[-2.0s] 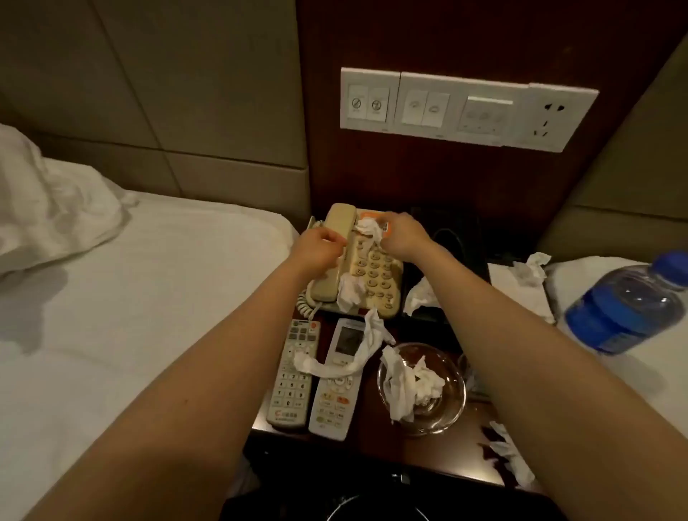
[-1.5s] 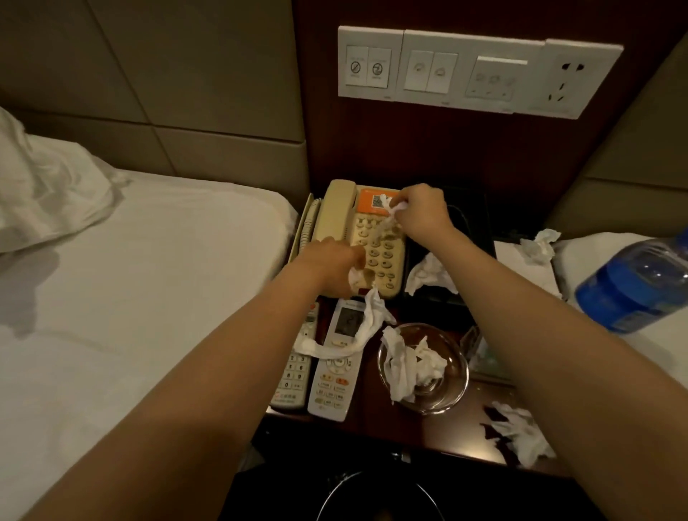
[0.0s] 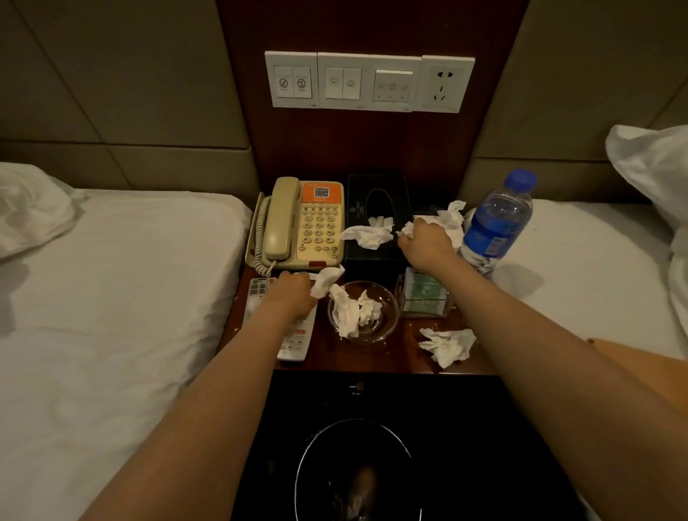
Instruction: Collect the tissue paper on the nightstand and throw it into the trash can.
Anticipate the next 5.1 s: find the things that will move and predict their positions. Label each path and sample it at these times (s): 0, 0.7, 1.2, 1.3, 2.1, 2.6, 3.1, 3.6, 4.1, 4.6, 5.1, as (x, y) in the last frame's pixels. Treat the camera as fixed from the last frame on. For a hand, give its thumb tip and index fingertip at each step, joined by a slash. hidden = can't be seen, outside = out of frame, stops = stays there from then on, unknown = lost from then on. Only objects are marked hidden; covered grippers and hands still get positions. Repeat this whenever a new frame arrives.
small crumpled white tissue: (407, 229) (388, 244) (372, 256) (374, 279) hidden hidden hidden hidden hidden hidden hidden
long twisted white tissue: (325, 281) (320, 303) (320, 332) (322, 348) (336, 468) (343, 506) stops
crumpled white tissue: (370, 233) (362, 238) (351, 273) (347, 300) (373, 457) hidden hidden hidden hidden hidden hidden
elongated crumpled white tissue: (344, 310) (344, 310) (344, 310) (344, 310) (344, 310) (344, 310) (344, 310) (344, 310) (346, 312) (329, 296) (311, 398)
white tissue wad: (369, 309) (369, 309) (369, 309) (369, 309) (369, 309) (369, 309) (369, 309) (369, 309) (364, 310) (390, 297) (378, 396)
left hand: (314, 290)/(304, 286) (306, 259)/(307, 284) (315, 287)/(319, 309) (318, 301)/(321, 318) (345, 418)/(338, 447) (339, 433)/(340, 438) (353, 333)/(360, 333) (345, 308)/(328, 276) (340, 313)/(334, 298) (317, 295)/(322, 284) (336, 364)/(334, 379)
right hand: (400, 234)/(414, 229) (379, 248)/(374, 217) (356, 255)/(366, 274) (351, 277)/(360, 298) (355, 434)/(365, 452) (358, 463)/(376, 454) (416, 346)/(419, 328) (426, 311)/(419, 310) (366, 315)/(368, 295) (387, 296)/(371, 299) (361, 365)/(352, 376)

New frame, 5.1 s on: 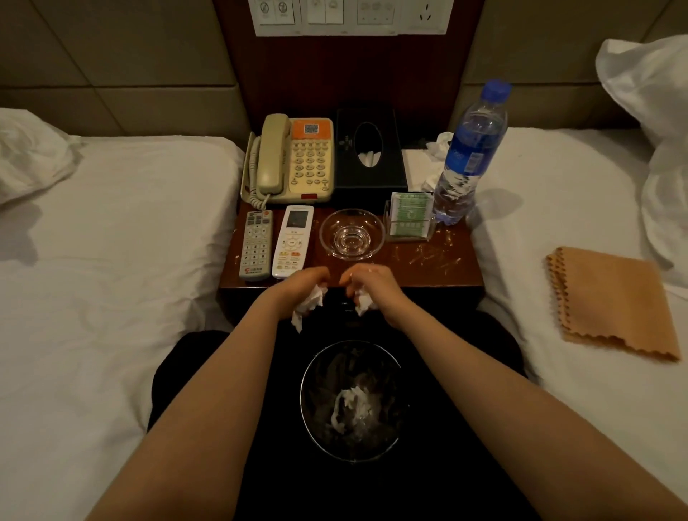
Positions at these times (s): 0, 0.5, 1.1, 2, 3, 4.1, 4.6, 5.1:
elongated crumpled white tissue: (306, 306) (320, 373) hidden hidden hidden hidden hidden hidden
white tissue wad: (364, 301) (371, 377) hidden hidden hidden hidden hidden hidden
crumpled white tissue: (440, 147) (440, 147) (440, 147) (440, 147) (440, 147) (447, 163) (440, 145) (411, 159)
water bottle with blue label: (470, 155) (470, 155) (470, 155) (470, 155) (484, 142) (496, 147) (487, 143) (464, 151)
left hand: (328, 280)/(327, 290) (327, 348)/(341, 352) (340, 342)/(351, 347) (411, 194)/(418, 190) (434, 168)/(439, 155) (439, 162)/(440, 156) (437, 151)/(431, 142) (413, 159)/(409, 151)
right hand: (350, 278)/(341, 285) (357, 355)/(357, 355) (371, 335)/(359, 344) (470, 204)/(460, 210) (460, 148)/(478, 132) (482, 140)/(493, 136) (465, 142)/(488, 129) (438, 161)/(469, 138)

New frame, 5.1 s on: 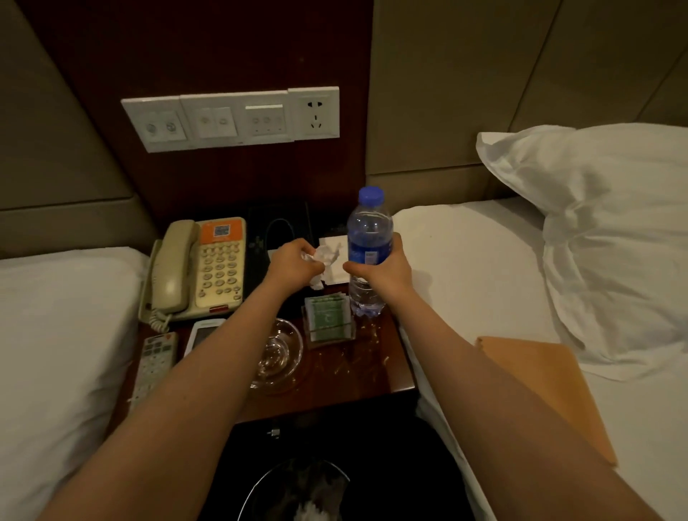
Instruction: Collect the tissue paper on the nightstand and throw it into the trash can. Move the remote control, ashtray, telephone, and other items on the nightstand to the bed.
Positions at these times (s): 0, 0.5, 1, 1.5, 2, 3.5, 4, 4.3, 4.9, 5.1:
crumpled white tissue: (318, 263) (285, 304) (257, 404) (295, 485) outside hidden hidden hidden hidden hidden
gray TV remote: (153, 368) (153, 368) (153, 368) (153, 368) (153, 368) (153, 368) (163, 375) (156, 374) (38, 357) (29, 365)
white air-conditioner remote: (201, 342) (201, 342) (201, 342) (201, 342) (201, 342) (201, 342) (206, 368) (203, 369) (160, 355) (130, 359)
left hand: (322, 261)/(316, 253) (282, 308)/(276, 298) (267, 406)/(270, 389) (275, 491)/(281, 476) (265, 518)/(273, 512) (152, 347)/(155, 348) (178, 384)/(137, 358) (165, 394)/(131, 367) (61, 352)/(42, 358) (54, 358)/(41, 364)
right hand: (345, 264)/(374, 235) (387, 290)/(396, 277) (251, 391)/(236, 394) (282, 469)/(288, 465) (286, 477)/(291, 485) (202, 328)/(203, 332) (168, 381)/(210, 324) (159, 405)/(208, 324) (126, 374)/(181, 332) (101, 385)/(155, 347)

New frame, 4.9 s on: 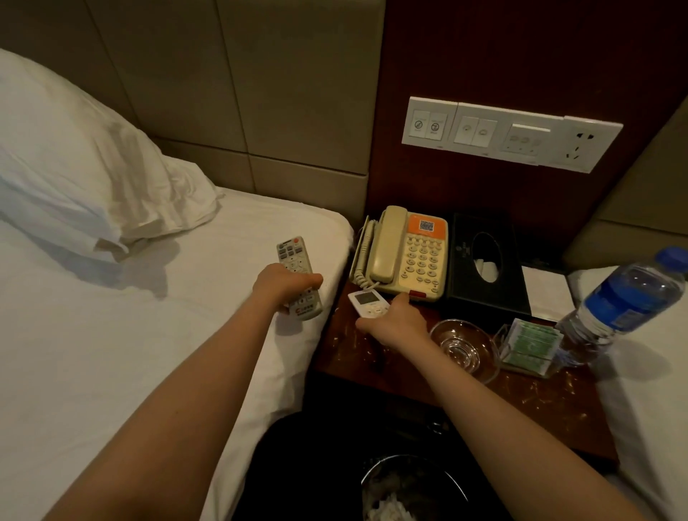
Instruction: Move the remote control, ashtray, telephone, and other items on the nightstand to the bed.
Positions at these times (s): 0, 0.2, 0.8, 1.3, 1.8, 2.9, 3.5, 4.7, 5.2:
gray TV remote: (299, 278) (290, 281) (268, 263) (248, 239) stops
white air-conditioner remote: (376, 315) (358, 308) (318, 246) (297, 228) (279, 224) stops
clear holder with green cards: (530, 347) (530, 347) (530, 347) (530, 347) (530, 347) (530, 347) (530, 347) (474, 302) (338, 264)
left hand: (318, 281)/(301, 280) (310, 284)/(295, 284) (285, 260)/(268, 263) (261, 229)/(245, 240) (260, 233)/(246, 238) (368, 261)/(350, 254) (445, 326)/(406, 305) unknown
right hand: (355, 319)/(392, 302) (341, 320)/(371, 306) (304, 256)/(335, 251) (289, 237)/(310, 233) (283, 242)/(300, 225) (395, 268)/(405, 235) (487, 312)/(532, 282) (445, 303)/(503, 266) (317, 281)/(357, 229)

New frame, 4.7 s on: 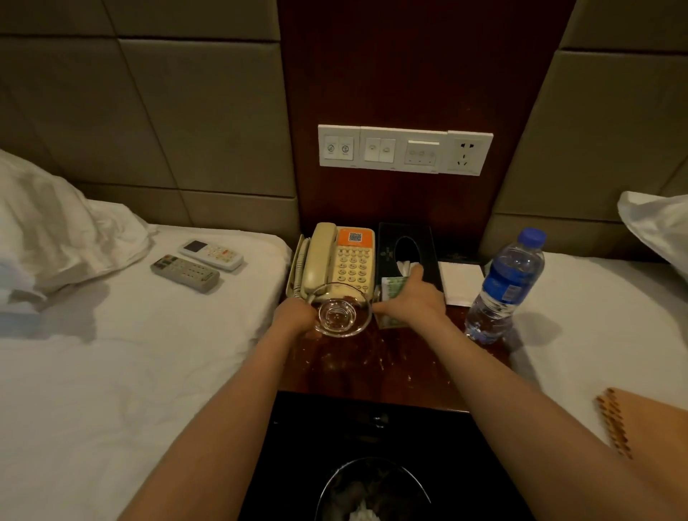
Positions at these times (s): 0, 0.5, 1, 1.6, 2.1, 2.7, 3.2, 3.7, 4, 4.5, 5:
clear holder with green cards: (393, 299) (267, 281) (181, 294) (169, 287) stops
beige and orange telephone: (335, 261) (335, 261) (335, 261) (335, 261) (335, 261) (335, 261) (337, 264) (334, 264) (325, 268) (291, 251) (188, 237)
right hand: (366, 304)/(414, 264) (244, 300)/(280, 248) (159, 319)/(192, 262) (156, 309)/(186, 255) (189, 294)/(216, 247) (345, 264)/(369, 250) (339, 263)/(366, 246) (343, 257)/(365, 246) (349, 254)/(360, 268) (322, 241)/(326, 254) (231, 217)/(233, 236)

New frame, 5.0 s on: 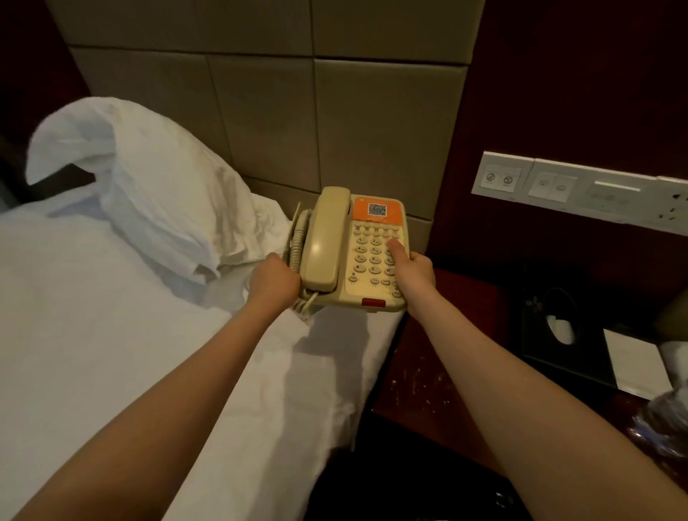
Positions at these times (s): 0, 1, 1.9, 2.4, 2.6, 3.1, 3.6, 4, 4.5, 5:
beige and orange telephone: (348, 250) (265, 318) (270, 392) (269, 374) (265, 375) stops
left hand: (287, 271)/(278, 268) (200, 342)/(192, 351) (196, 404)/(187, 415) (201, 380)/(192, 387) (197, 382)/(193, 388) (182, 373)/(188, 358) (272, 328)/(278, 312) (366, 344)/(377, 331) (491, 356)/(494, 341) (554, 377)/(558, 364)
right hand: (390, 238)/(384, 256) (313, 300)/(315, 309) (318, 383)/(318, 394) (311, 371)/(314, 379) (305, 371)/(316, 378) (304, 373)/(319, 381) (352, 342)/(361, 350) (418, 333)/(420, 341) (546, 354)/(542, 358) (627, 396)/(621, 398)

